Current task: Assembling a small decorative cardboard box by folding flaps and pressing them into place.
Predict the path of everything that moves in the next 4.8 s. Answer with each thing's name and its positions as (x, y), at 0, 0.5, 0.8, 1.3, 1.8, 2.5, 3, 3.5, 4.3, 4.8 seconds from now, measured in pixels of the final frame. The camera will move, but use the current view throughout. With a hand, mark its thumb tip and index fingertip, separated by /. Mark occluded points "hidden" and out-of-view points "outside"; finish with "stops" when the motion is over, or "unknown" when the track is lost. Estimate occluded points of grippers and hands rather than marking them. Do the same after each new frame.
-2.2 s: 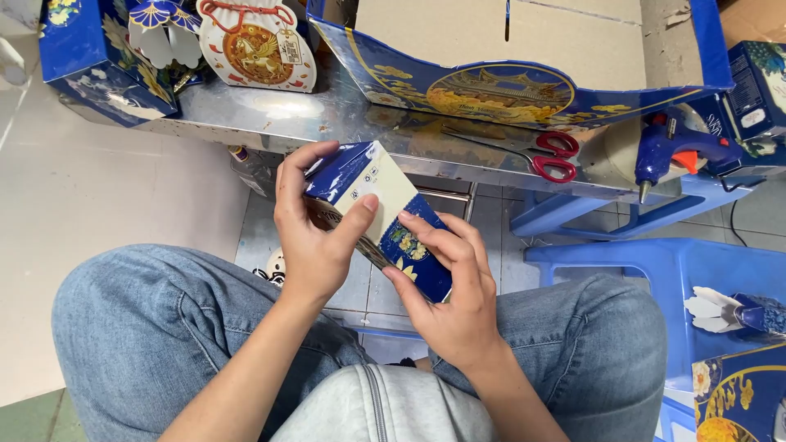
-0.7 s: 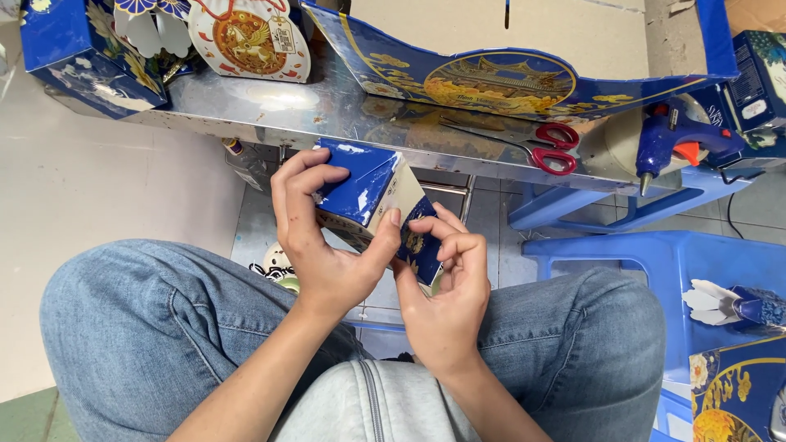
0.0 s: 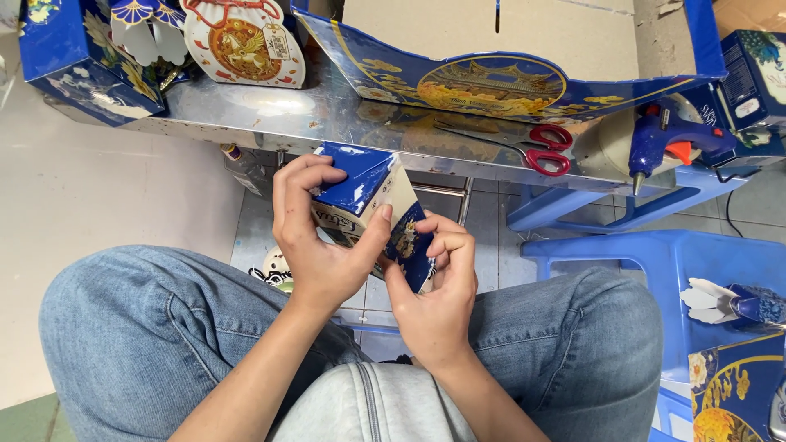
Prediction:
left hand: (381, 205)/(341, 178) (389, 211)/(352, 185) (383, 205)/(345, 181) (387, 210)/(349, 187) (382, 203)/(339, 183) (374, 201)/(333, 182) (383, 209)/(343, 189) (372, 199)/(323, 181) (398, 209)/(349, 186) (341, 185)/(310, 167)
right hand: (391, 260)/(432, 260) (401, 255)/(429, 264) (395, 256)/(427, 269) (404, 257)/(427, 265) (393, 253)/(425, 262) (388, 253)/(421, 272) (402, 256)/(416, 275) (375, 259)/(421, 275) (413, 240)/(443, 266) (448, 251)/(450, 283)

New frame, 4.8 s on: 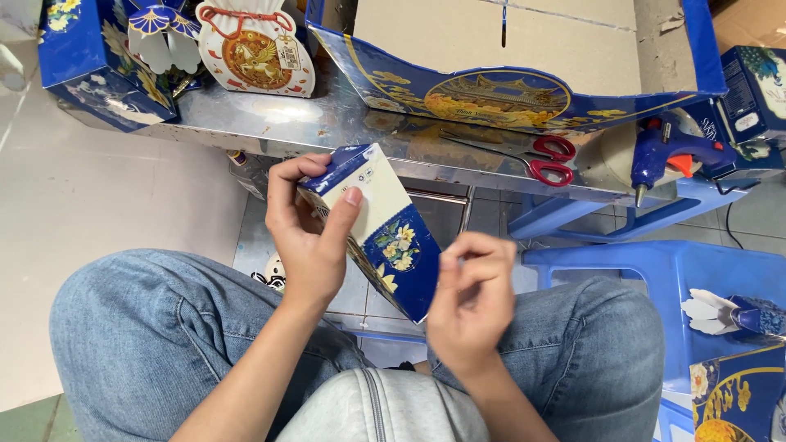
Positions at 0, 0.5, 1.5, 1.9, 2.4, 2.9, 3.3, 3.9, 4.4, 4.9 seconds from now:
blue and cream floral cardboard box: (375, 228) (377, 229) (385, 239) (385, 243) (379, 244) (376, 251) (371, 265) (358, 241) (370, 252) (371, 246)
left hand: (350, 190)/(320, 172) (347, 180)/(320, 165) (394, 203)/(351, 177) (397, 202)/(352, 181) (384, 198)/(341, 176) (375, 200)/(338, 191) (357, 196)/(329, 191) (315, 173)/(303, 163) (346, 183)/(330, 168) (346, 181)/(327, 168)
right hand: (455, 256)/(456, 288) (466, 225)/(497, 257) (408, 261)/(438, 219) (420, 257)/(433, 235) (411, 254)/(427, 271) (406, 264)/(425, 299) (394, 275)/(422, 320) (447, 255)/(478, 270) (438, 247)/(473, 270) (415, 260)/(433, 259)

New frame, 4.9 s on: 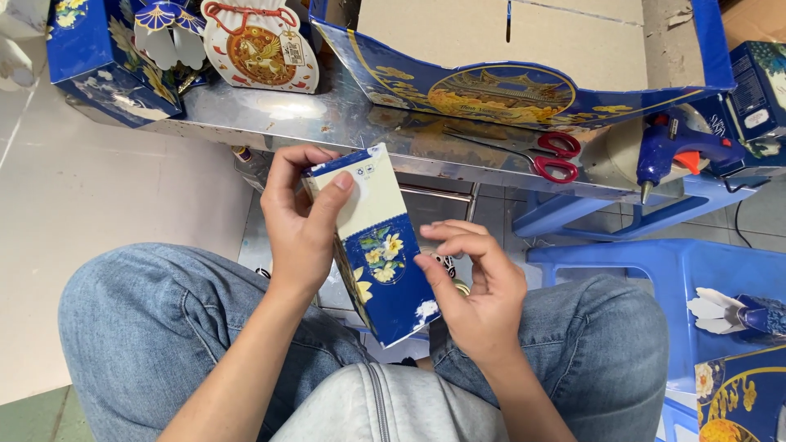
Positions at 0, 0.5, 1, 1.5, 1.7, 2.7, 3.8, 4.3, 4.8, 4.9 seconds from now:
blue and cream floral cardboard box: (373, 241) (369, 272) (379, 267) (377, 274) (385, 264) (376, 245) (389, 245) (391, 245) (386, 237) (386, 237)
left hand: (349, 176)/(330, 163) (384, 195)/(360, 195) (380, 194)/(359, 187) (386, 200)/(365, 192) (392, 202)/(366, 190) (346, 178)/(326, 167) (403, 219)/(359, 192) (407, 213)/(364, 191) (406, 196)/(368, 178) (407, 194)/(366, 177)
right hand: (418, 255)/(436, 254) (396, 271)/(391, 269) (406, 262)/(453, 271) (397, 268)/(428, 283) (415, 257)/(451, 282) (463, 225)/(481, 221) (426, 266)/(411, 217) (424, 250)/(408, 224) (413, 247)/(398, 218) (416, 240)/(399, 213)

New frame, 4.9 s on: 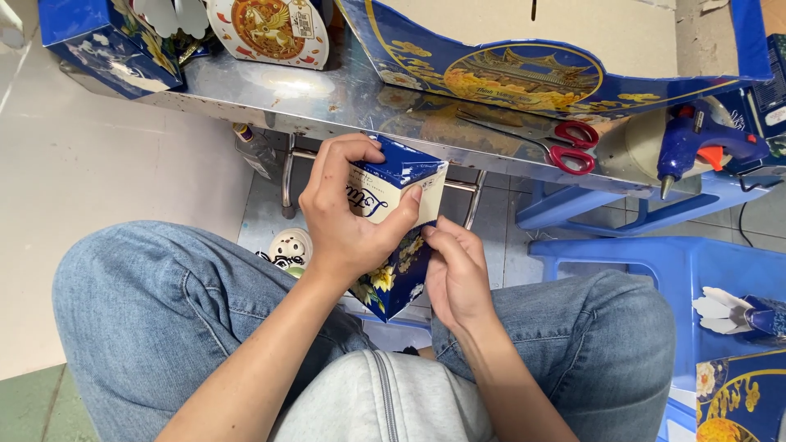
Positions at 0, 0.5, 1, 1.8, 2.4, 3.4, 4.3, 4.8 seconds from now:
blue and cream floral cardboard box: (392, 225) (391, 227) (391, 228) (385, 227) (382, 228) (381, 228) (383, 233) (389, 241)
left hand: (417, 181)/(375, 161) (409, 181)/(369, 163) (413, 184)/(375, 167) (400, 176)/(361, 161) (386, 169)/(351, 156) (385, 167)/(351, 151) (392, 168)/(357, 152) (408, 183)/(371, 162)
right hand: (423, 229)/(405, 201) (422, 233)/(407, 202) (419, 238)/(400, 201) (416, 228)/(405, 199) (419, 219)/(413, 198) (426, 229)/(426, 216) (431, 224)/(427, 214) (441, 219)/(446, 247)

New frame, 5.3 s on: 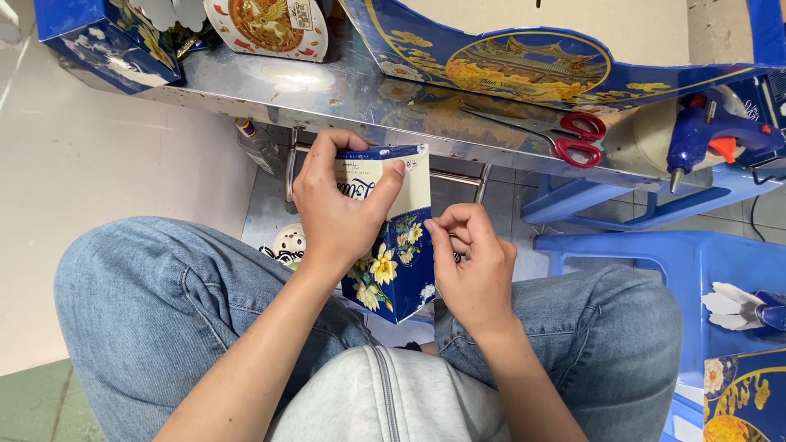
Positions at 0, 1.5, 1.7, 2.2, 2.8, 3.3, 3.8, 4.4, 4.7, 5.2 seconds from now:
blue and cream floral cardboard box: (386, 231) (390, 235) (385, 233) (386, 234) (386, 235) (384, 234) (383, 236) (386, 236) (382, 235) (402, 245)
left hand: (394, 164)/(359, 148) (406, 171)/(368, 156) (400, 169)/(360, 153) (405, 174)/(365, 158) (408, 177)/(365, 159) (408, 177)/(365, 160) (404, 173)/(363, 159) (405, 171)/(363, 156) (391, 165)/(356, 153) (396, 164)/(382, 158)
right hand: (433, 219)/(439, 230) (440, 224)/(449, 206) (432, 221)/(445, 198) (421, 228)/(431, 207) (422, 232)/(429, 209) (423, 231)/(430, 208) (427, 230)/(428, 207) (427, 229)/(429, 204) (421, 227)/(424, 206) (479, 216)/(466, 221)

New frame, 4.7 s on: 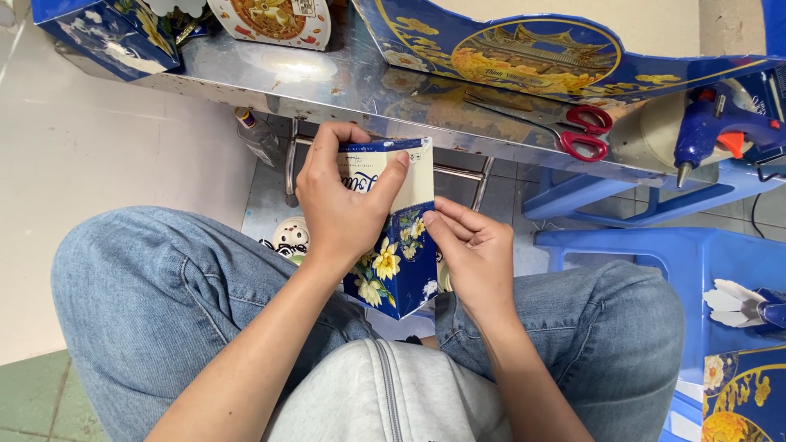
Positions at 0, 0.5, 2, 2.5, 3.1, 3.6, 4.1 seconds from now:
blue and cream floral cardboard box: (387, 226) (407, 236) (409, 241) (404, 247) (404, 249) stops
left hand: (398, 154)/(362, 141) (403, 154)/(388, 147) (400, 158)/(391, 153) (402, 162)/(389, 161) (401, 162)/(390, 162) (402, 169)/(395, 169) (404, 167)/(399, 171)
right hand: (426, 218)/(430, 197) (486, 208)/(472, 212) (421, 235)/(406, 219) (410, 233)/(393, 229) (410, 234)/(399, 232) (414, 231)/(402, 242) (413, 232)/(397, 242)

